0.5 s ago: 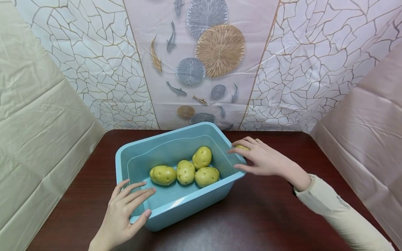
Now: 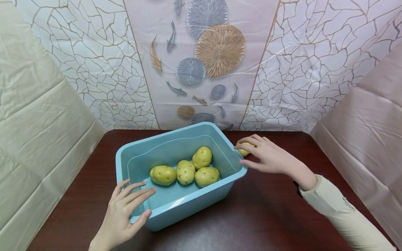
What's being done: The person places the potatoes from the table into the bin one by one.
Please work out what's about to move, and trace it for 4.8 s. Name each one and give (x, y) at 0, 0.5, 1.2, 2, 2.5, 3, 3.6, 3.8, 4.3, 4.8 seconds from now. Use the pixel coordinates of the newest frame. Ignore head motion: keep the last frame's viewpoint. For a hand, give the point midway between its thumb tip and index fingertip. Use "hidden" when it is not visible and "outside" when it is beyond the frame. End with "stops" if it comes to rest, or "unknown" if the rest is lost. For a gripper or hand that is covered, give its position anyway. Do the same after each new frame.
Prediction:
right hand: (242, 156) (247, 152) (250, 148) (251, 143) (250, 142) (250, 140) (249, 141) (248, 142) (247, 144) (245, 145)

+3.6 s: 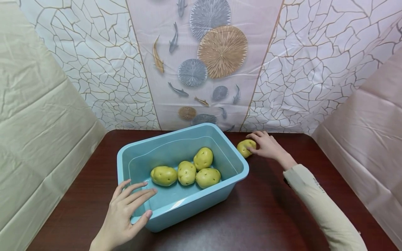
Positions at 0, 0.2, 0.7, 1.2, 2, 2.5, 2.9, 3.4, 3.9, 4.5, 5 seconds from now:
right hand: (250, 143) (250, 143) (249, 145) (246, 147) (245, 147) (244, 147) (242, 148) (241, 148) (242, 148) (242, 149) (245, 151)

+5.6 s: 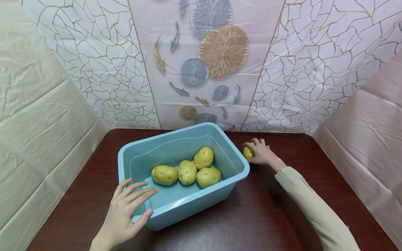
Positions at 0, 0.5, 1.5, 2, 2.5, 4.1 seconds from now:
yellow-green potato: (249, 151) (252, 151) (261, 151) (263, 150) stops
right hand: (247, 152) (249, 152) (257, 151) (259, 151) (260, 152) (260, 155)

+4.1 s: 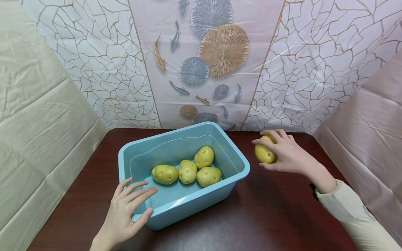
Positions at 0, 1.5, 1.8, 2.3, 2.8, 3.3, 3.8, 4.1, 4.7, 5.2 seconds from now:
yellow-green potato: (266, 150) (253, 153) (250, 154) (243, 154) (234, 154) (226, 156) (220, 156) (217, 156) (210, 155) (205, 157)
right hand: (260, 154) (247, 159) (244, 159) (237, 161) (229, 162) (221, 163) (216, 163) (212, 163) (206, 162) (202, 166)

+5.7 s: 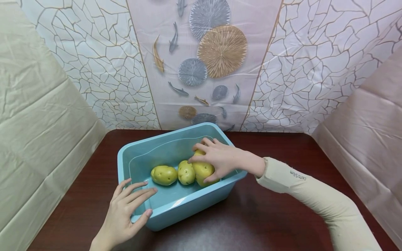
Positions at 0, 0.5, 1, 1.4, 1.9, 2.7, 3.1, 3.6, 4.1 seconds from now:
yellow-green potato: (203, 167) (167, 193) stops
right hand: (200, 172) (199, 165) (202, 164) (205, 164) (214, 163) (228, 163) (237, 164) (245, 166) (250, 168)

